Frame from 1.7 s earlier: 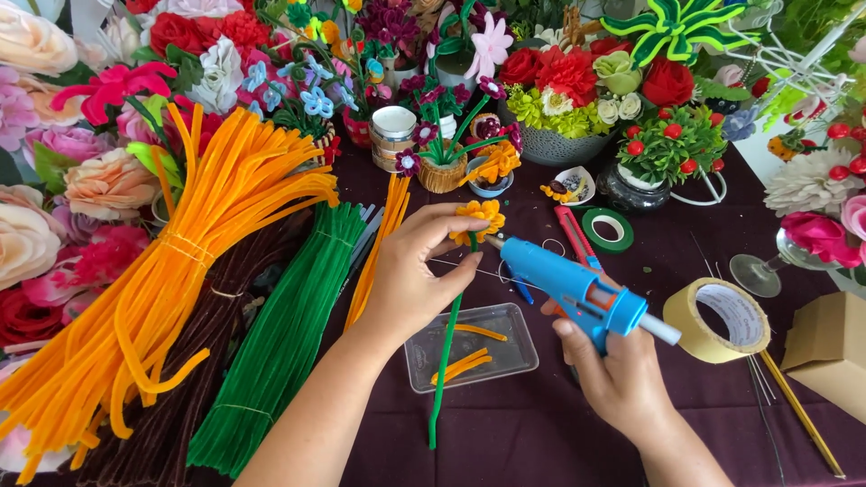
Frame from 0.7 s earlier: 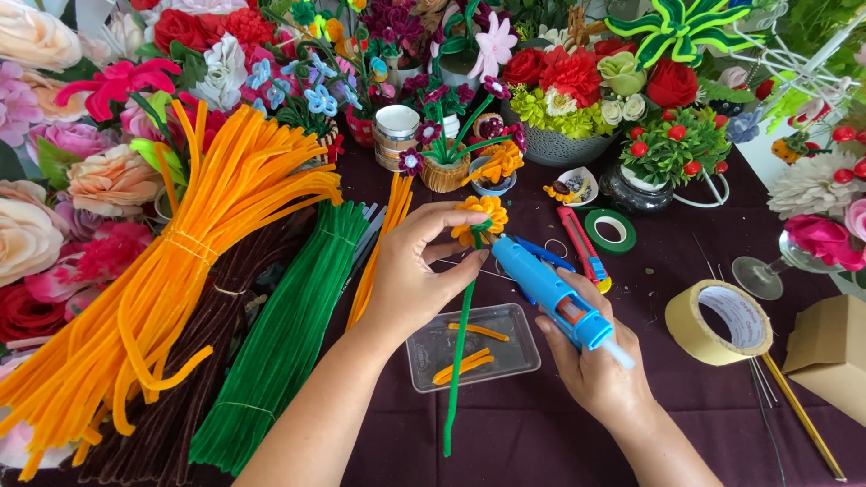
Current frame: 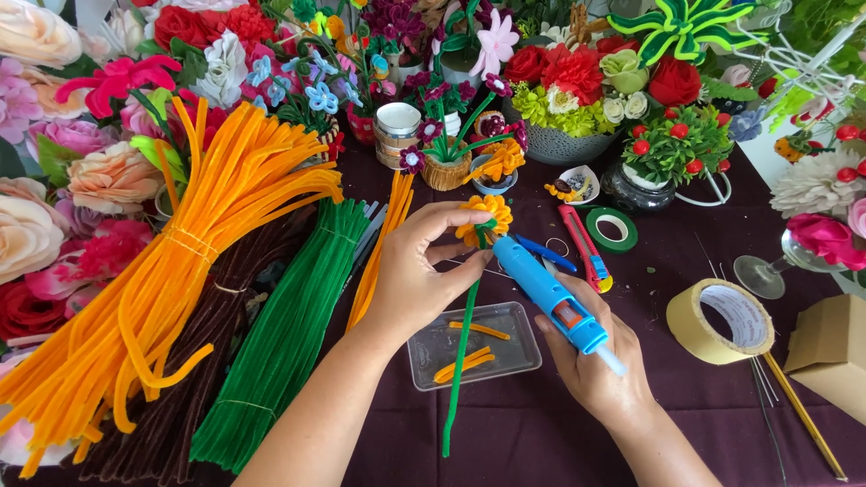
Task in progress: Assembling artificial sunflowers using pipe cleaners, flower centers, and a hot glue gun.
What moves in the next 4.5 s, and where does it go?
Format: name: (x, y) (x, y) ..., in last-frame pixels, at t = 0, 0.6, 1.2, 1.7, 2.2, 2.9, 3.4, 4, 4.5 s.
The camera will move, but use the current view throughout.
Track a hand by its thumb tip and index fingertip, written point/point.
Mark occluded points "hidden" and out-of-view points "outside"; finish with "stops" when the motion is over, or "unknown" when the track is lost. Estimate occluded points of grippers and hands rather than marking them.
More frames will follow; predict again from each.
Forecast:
blue hot glue gun: (548, 294) (548, 294) (644, 276) (755, 312) (747, 314) stops
pipe cleaner sunflower with green stem: (483, 234) (483, 233) (481, 233) (481, 229) (477, 216) (468, 214) (468, 213) (463, 211) (460, 212)
left hand: (488, 255)/(489, 216) (489, 256)/(490, 215) (491, 253)/(488, 216) (491, 250)/(485, 214) (465, 226)/(478, 206) (455, 222)/(434, 172) (458, 222)/(426, 162) (465, 224)/(417, 167) (465, 225)/(413, 167)
right hand: (539, 324)/(562, 276) (540, 325)/(563, 278) (662, 307)/(615, 302) (747, 317)/(745, 356) (549, 305)/(568, 267) (487, 240)/(489, 235) (483, 216)/(488, 224) (478, 214)/(481, 224) (479, 213)/(477, 222)

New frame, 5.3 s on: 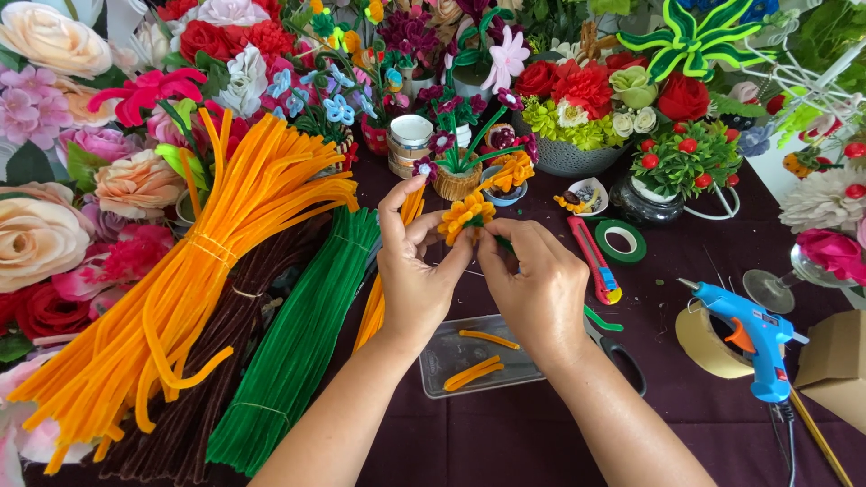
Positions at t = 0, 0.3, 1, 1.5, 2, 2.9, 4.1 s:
left hand: (475, 233)/(423, 181) (471, 233)/(418, 180) (479, 233)/(432, 181) (480, 240)/(442, 180) (480, 243)/(452, 183) (473, 238)/(445, 180) (469, 240)/(441, 185)

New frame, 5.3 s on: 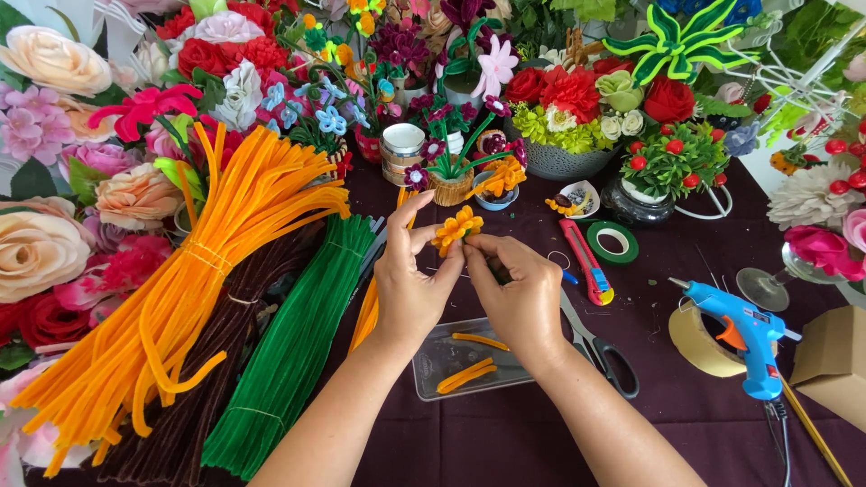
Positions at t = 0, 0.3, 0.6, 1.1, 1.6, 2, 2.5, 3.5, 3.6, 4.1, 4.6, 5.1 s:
pipe cleaner sunflower with green stem: (460, 234) (462, 234) (467, 230) (468, 230) (468, 230) (445, 217) (438, 213) (463, 248) (466, 249) (473, 255) stops
left hand: (458, 243)/(429, 192) (458, 243)/(428, 191) (464, 243)/(434, 189) (466, 249)/(437, 194) (466, 250)/(439, 196) (436, 232)/(399, 177) (433, 225)/(382, 171) (453, 248)/(422, 191) (460, 252)/(430, 198) (468, 261)/(435, 205) (469, 267)/(433, 209) (462, 262)/(430, 210)
right hand: (472, 245)/(467, 241) (474, 242)/(468, 241) (481, 237)/(475, 234) (481, 237)/(475, 234) (481, 239)/(474, 236) (471, 245)/(468, 221) (470, 255)/(460, 235) (460, 248)/(456, 242) (465, 241)/(465, 238) (475, 247)/(474, 246) stops

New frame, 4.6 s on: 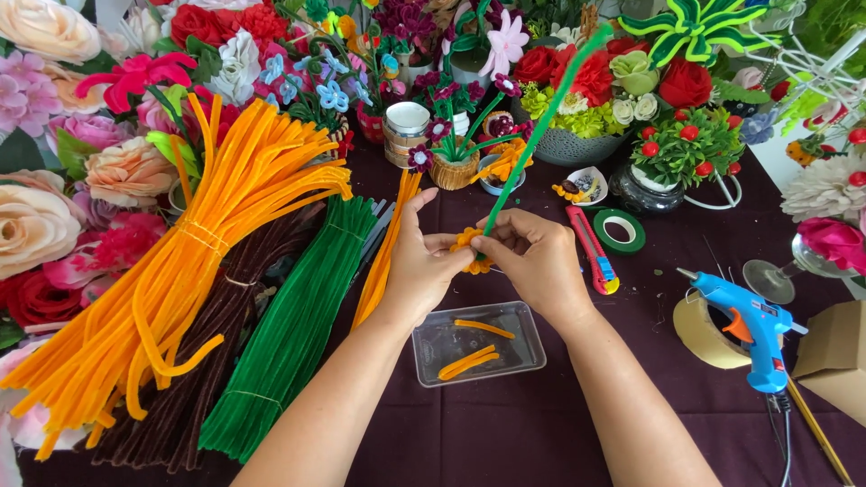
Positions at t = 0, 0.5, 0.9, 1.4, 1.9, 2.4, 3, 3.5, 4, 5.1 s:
pipe cleaner sunflower with green stem: (478, 248) (479, 245) (476, 247) (479, 241) (485, 224) (479, 238) (458, 267) (448, 249) (438, 227) (476, 205)
left hand: (474, 253)/(438, 193) (468, 247)/(435, 193) (470, 253)/(437, 195) (462, 241)/(436, 191) (466, 224)/(440, 185) (470, 217)/(471, 194) (469, 236)/(477, 233) (459, 220)/(462, 215) (462, 218)/(462, 209) (482, 230)/(476, 206)
right hand: (481, 238)/(478, 229) (486, 235)/(484, 228) (481, 236)/(479, 231) (483, 233)/(482, 228) (490, 220)/(490, 213) (484, 226)/(489, 212) (464, 261)/(487, 223) (496, 211)/(497, 228) (494, 221)/(488, 224) (480, 222)/(483, 217)

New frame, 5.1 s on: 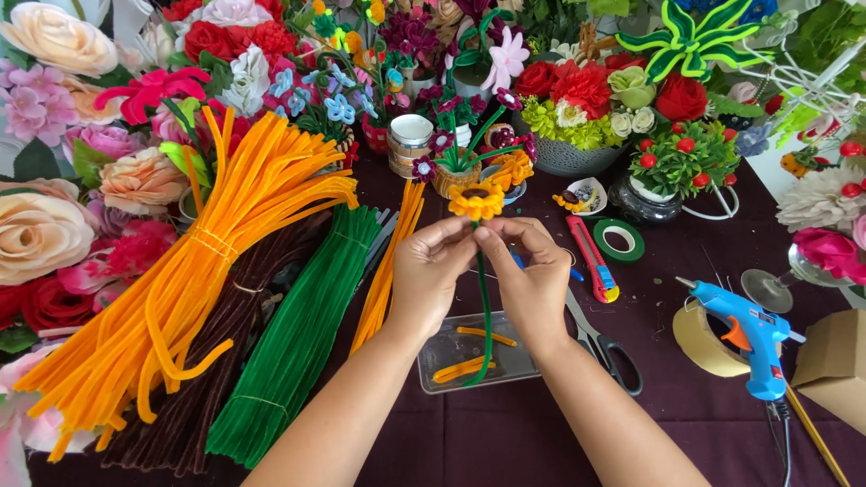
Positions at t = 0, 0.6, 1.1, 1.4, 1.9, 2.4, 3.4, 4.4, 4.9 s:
pipe cleaner sunflower with green stem: (478, 214) (481, 217) (469, 223) (442, 209) (405, 185) (426, 187) (440, 195) (433, 196) (441, 199)
thin white floral wire: hidden hidden hidden hidden (467, 270) (496, 218) (467, 289) stops
left hand: (483, 238)/(478, 214) (487, 243)/(483, 221) (472, 223)/(476, 221) (440, 209)/(448, 214) (413, 192)/(413, 188) (434, 209)/(430, 192) (445, 214)/(441, 198) (446, 213)/(438, 197) (451, 214)/(446, 202)
right hand: (482, 230)/(484, 226) (482, 226)/(476, 226) (476, 230)/(473, 230) (487, 235)/(476, 239) (486, 263)/(485, 256) (502, 235)/(502, 233) (462, 255)/(459, 250) (452, 258)/(454, 251) (450, 251)/(448, 254)

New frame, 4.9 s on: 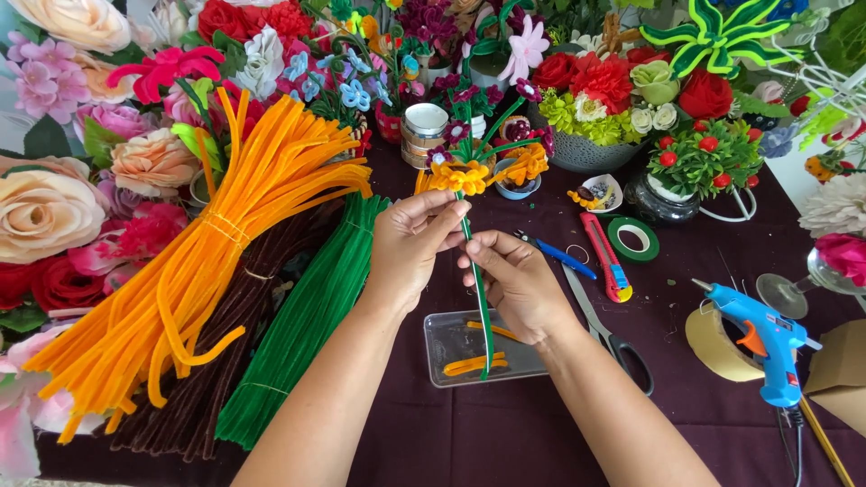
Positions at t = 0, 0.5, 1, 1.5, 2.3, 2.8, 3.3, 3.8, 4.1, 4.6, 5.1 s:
pipe cleaner sunflower with green stem: (457, 191) (458, 191) (423, 174) (475, 199) (502, 221) (499, 218) (458, 189) (446, 180) (385, 152) (376, 150) (394, 161)
thin white floral wire: (478, 287) (480, 291) (472, 276) (475, 312) (477, 309) (481, 312) (473, 292) (469, 279) (433, 256) (428, 245) (438, 252)
left hand: (467, 207)/(462, 194) (466, 208)/(460, 195) (434, 191)/(427, 179) (480, 219)/(472, 202) (501, 242)/(501, 226) (499, 236)/(499, 221) (461, 203)/(459, 197) (451, 197)/(446, 188) (393, 172)/(389, 162) (386, 169)/(383, 158) (404, 179)/(400, 170)
right hand: (464, 245)/(462, 247) (469, 247)/(468, 253) (462, 256)/(454, 255) (515, 217)/(520, 191) (521, 224)/(513, 202) (518, 224)/(530, 171) (468, 247)/(456, 256) (462, 249)/(453, 257) (446, 276)/(436, 280) (460, 306)/(446, 300) (464, 313)/(444, 308)

